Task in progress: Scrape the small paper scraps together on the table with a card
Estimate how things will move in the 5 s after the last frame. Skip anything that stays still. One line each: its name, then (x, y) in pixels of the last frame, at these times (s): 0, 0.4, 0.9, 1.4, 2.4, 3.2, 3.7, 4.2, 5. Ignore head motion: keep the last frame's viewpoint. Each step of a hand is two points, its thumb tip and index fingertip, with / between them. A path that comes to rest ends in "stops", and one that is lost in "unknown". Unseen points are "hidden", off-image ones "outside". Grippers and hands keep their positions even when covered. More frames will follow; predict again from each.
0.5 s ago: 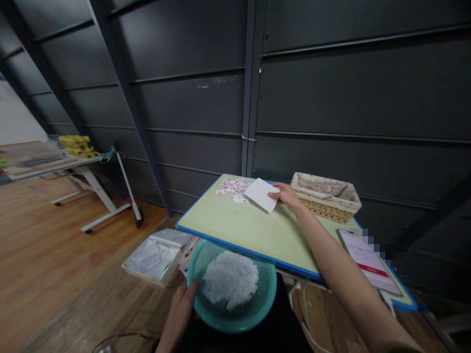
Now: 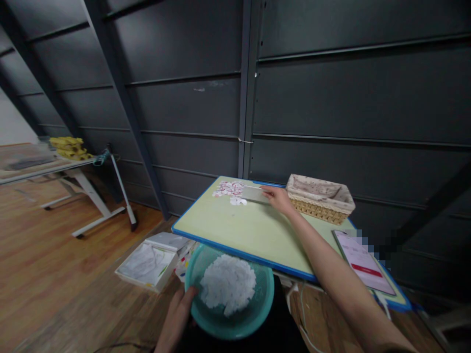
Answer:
white scraper card: (255, 194) (256, 196) (256, 199) (263, 198) (264, 199) (259, 200) (260, 202) (258, 202) (255, 209)
right hand: (264, 193)/(259, 189) (264, 194)/(259, 189) (263, 196)/(258, 191) (268, 194)/(263, 188) (269, 193)/(264, 187) (264, 195)/(259, 189) (265, 196)/(258, 191) (263, 196)/(257, 191) (261, 203)/(254, 198)

